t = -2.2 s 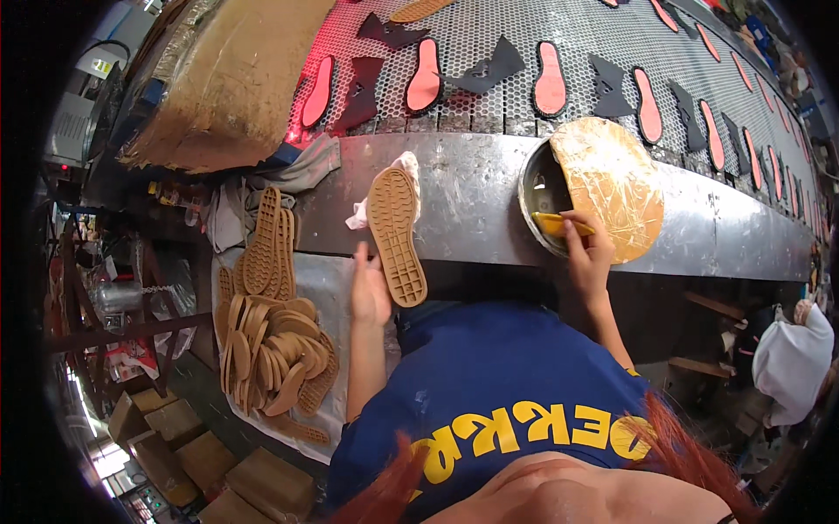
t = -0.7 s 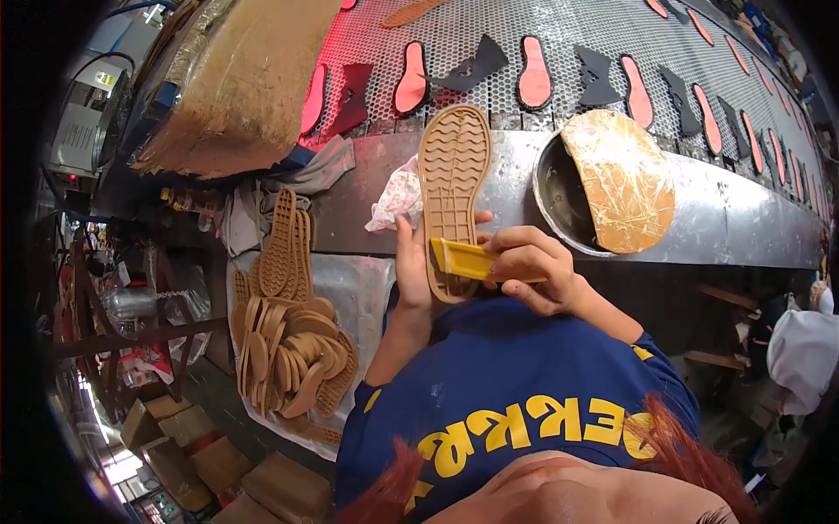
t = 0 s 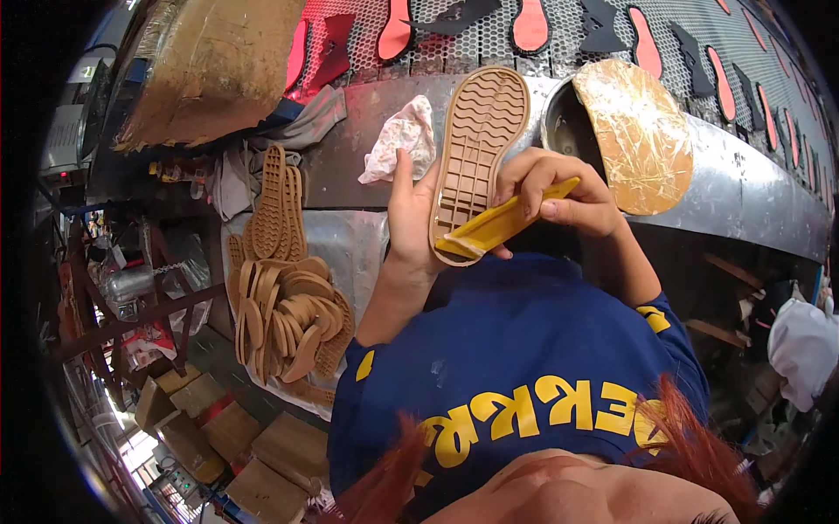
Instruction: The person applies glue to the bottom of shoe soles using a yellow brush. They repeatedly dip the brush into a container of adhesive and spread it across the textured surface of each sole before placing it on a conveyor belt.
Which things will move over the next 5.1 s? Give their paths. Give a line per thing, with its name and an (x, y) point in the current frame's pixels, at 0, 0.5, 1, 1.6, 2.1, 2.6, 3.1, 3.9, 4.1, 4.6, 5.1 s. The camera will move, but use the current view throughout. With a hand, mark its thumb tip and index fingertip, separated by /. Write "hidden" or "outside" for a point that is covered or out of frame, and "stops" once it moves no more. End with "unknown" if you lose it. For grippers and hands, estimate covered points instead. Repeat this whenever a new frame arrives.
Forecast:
yellow glue brush: (505, 220) (527, 206) (590, 152) (606, 133) (556, 130) (522, 155) (451, 192) (476, 228) (538, 174) (461, 248) (489, 237)
tan rubber shoe sole: (475, 164) (493, 180) (394, 165) (431, 166) (453, 176) (459, 170) (457, 151) (496, 174) (462, 182) (424, 156) (436, 157)
left hand: (394, 151)/(481, 139) (420, 151)/(501, 153) (444, 181)/(380, 123) (473, 229)/(364, 143) (498, 264)/(386, 158) (518, 257)/(392, 157) (496, 196)/(402, 136) (508, 272)/(435, 118) (402, 235)/(412, 100) (362, 58)/(448, 40) (393, 57)/(470, 59)
right hand: (546, 214)/(535, 215) (574, 187)/(565, 198) (594, 168)/(589, 159) (639, 157)/(621, 146) (569, 169)/(573, 146) (539, 218)/(543, 182) (475, 290)/(482, 234) (550, 301)/(530, 247) (563, 229)/(589, 197) (510, 236)/(487, 237) (545, 227)/(531, 227)

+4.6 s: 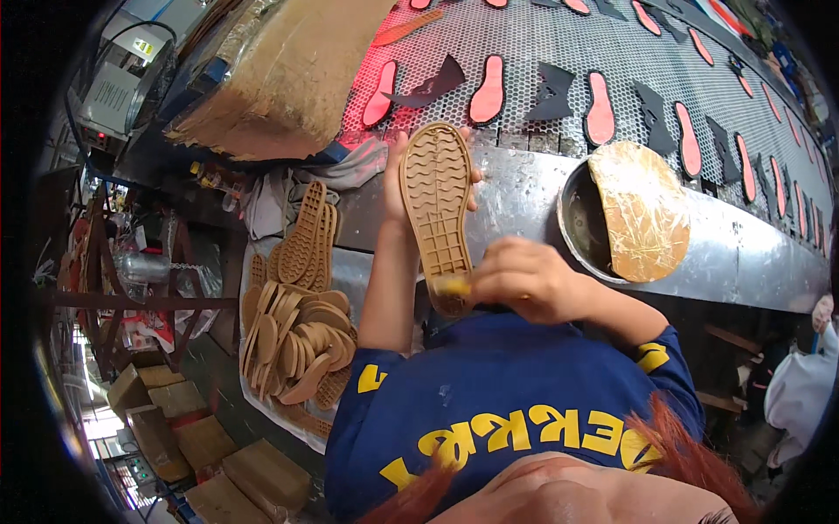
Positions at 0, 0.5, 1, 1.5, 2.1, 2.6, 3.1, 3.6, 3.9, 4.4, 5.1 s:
yellow glue brush: (459, 284) (479, 277) (647, 200) (630, 208) (627, 226) (616, 226) (637, 231) (632, 204) (626, 206) (582, 266) (593, 299)
tan rubber shoe sole: (439, 216) (450, 218) (479, 13) stops
tan rubber shoe sole: (303, 232) (303, 232) (303, 232) (315, 210) (440, 221) (432, 220) (484, 219) (560, 233) (575, 239) (564, 225) (560, 224)
tan rubber shoe sole: hidden hidden hidden (323, 235) (502, 210) stops
left hand: (402, 134)/(466, 127) (424, 135)/(481, 142) (430, 95)/(411, 85) (328, 225)/(308, 213) (399, 232)/(385, 200) (434, 242)/(429, 242) (451, 247)/(490, 237) (513, 258)/(551, 250) (531, 271)/(561, 250) (499, 241)/(550, 225) (493, 209)/(559, 206)
right hand: (496, 280)/(478, 277) (522, 273)/(509, 271) (675, 235)/(682, 218) (646, 228)/(646, 218) (641, 240)/(642, 232) (620, 238)/(621, 232) (663, 229)/(653, 220) (627, 244)/(644, 214) (616, 248)/(636, 219) (596, 305)/(605, 281) (615, 319)/(611, 303)

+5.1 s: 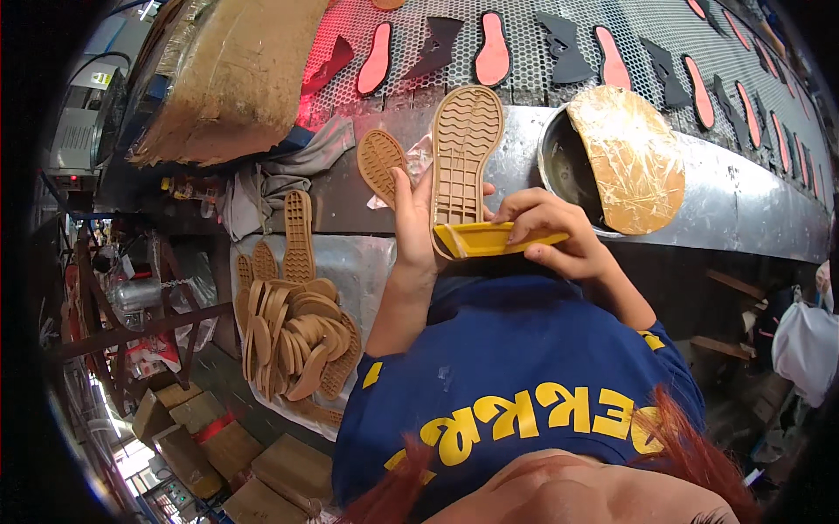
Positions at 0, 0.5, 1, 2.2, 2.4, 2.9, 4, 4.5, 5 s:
yellow glue brush: (493, 238) (506, 233) (588, 153) (543, 170) (500, 197) (423, 248) (450, 269) (520, 208) (636, 166)
tan rubber shoe sole: (463, 170) (487, 191) (412, 127) (464, 200) (448, 202) (440, 207) (435, 196) (457, 178) outside
left hand: (389, 168)/(463, 153) (404, 169)/(488, 166) (419, 185)/(423, 142) (514, 254)/(438, 165) (500, 224)/(437, 153) (473, 224)/(445, 159) (378, 139)/(464, 132) (392, 106)/(466, 94) (432, 103)/(387, 89)
right hand: (523, 258)/(516, 241) (534, 218)/(534, 226) (599, 161)/(594, 153) (551, 199)/(563, 174) (509, 251)/(525, 202) (449, 327)/(459, 267) (497, 262)/(468, 256) (571, 221)/(560, 207) (662, 188)/(658, 177)

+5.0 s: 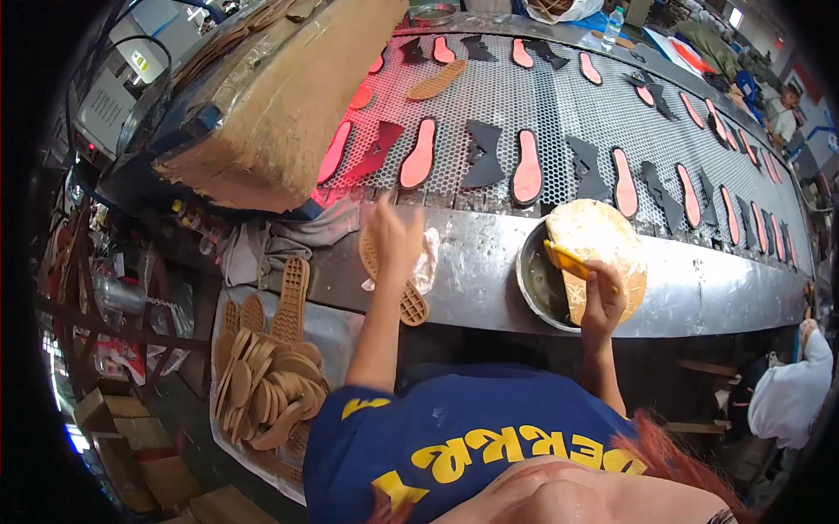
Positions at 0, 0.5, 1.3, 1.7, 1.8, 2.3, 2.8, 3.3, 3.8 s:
yellow glue brush: (569, 259) (548, 287) (580, 264) (530, 242) (527, 241) (487, 291) (475, 337) (489, 332) (573, 262)
tan rubber shoe sole: (393, 278) (383, 266) (433, 270) (475, 286) (477, 288) (466, 285) (444, 273) (467, 287) (428, 254)
left hand: (415, 206)/(382, 189) (400, 274)/(367, 265) (397, 273)/(448, 270) (436, 299)/(486, 293) (440, 302)/(489, 295) (406, 286)/(477, 294) (409, 257)/(459, 257) (434, 262)/(481, 267) (439, 279)/(429, 238)
right hand: (590, 275)/(586, 266) (554, 298)/(551, 289) (602, 269)/(592, 260) (535, 275)/(540, 253) (528, 276)/(538, 252) (501, 321)/(506, 297) (496, 361)/(494, 341) (523, 327)/(516, 330) (580, 274)/(577, 266)

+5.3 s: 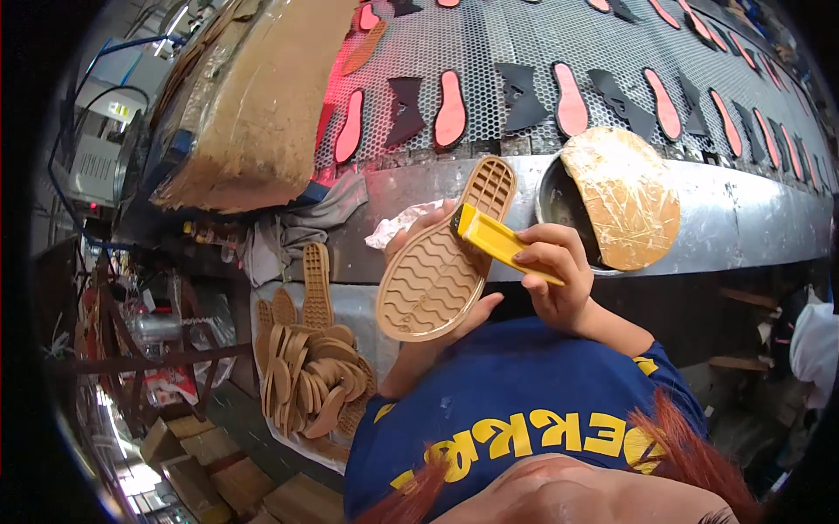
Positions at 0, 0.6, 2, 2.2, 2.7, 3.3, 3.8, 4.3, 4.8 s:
yellow glue brush: (502, 242) (437, 295) (505, 281) (459, 224) (481, 171) (520, 257) (651, 197) (614, 217) (625, 216)
tan rubber shoe sole: (446, 253) (477, 251) (462, 249) (447, 249) (469, 253) (471, 207) (447, 25) stops
tan rubber shoe sole: (316, 287) (316, 287) (316, 287) (316, 287) (316, 287) (316, 287) (316, 287) (324, 285) (409, 252)
left hand: (497, 304)/(410, 228) (475, 287)/(441, 212) (423, 296)/(423, 194) (358, 203)/(431, 182) (407, 183)/(467, 175) (414, 142)/(467, 134) (436, 165)/(408, 144) (344, 303)/(307, 296) (406, 280)/(393, 244)
right hand: (513, 284)/(522, 251) (480, 368)/(470, 316) (535, 313)/(552, 297) (504, 244)/(493, 235) (500, 200)/(481, 188) (563, 257)/(557, 245) (675, 208)/(679, 197) (626, 220)/(624, 210) (631, 221)/(631, 214)

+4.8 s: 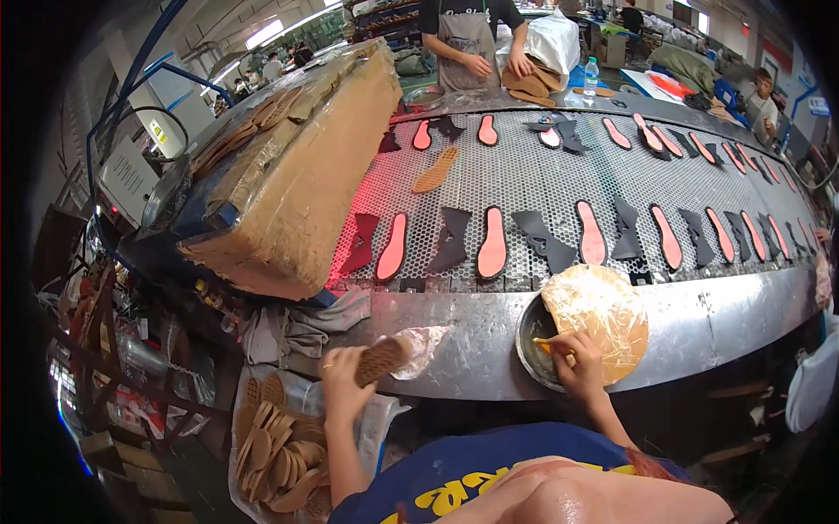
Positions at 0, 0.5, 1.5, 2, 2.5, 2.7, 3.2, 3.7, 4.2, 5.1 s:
yellow glue brush: (549, 345) (561, 345) (561, 348) (561, 349) (600, 332) (594, 316) (549, 305) (538, 320) (508, 379) (544, 391)
tan rubber shoe sole: (376, 363) (409, 361) (409, 359) (327, 375) (506, 332) (509, 327) (528, 337) (539, 341) (507, 330) (546, 364)
tan rubber shoe sole: (380, 368) (422, 363) stops
left hand: (371, 383)/(364, 354) (415, 385)/(381, 369) (422, 399)/(385, 363) (362, 377)/(335, 365) (441, 350)/(466, 329) (493, 367)/(465, 329) (516, 396)/(503, 362) (511, 406)/(503, 360) (415, 354)/(471, 330) (460, 337)/(533, 348)
right hand: (556, 349)/(555, 343) (566, 352)/(563, 345) (555, 363)/(553, 355) (561, 367)/(561, 358) (626, 331)/(619, 325) (628, 329)/(615, 320) (560, 358)/(561, 326) (553, 368)/(557, 343) (532, 412)/(537, 393) (569, 356)/(559, 367)

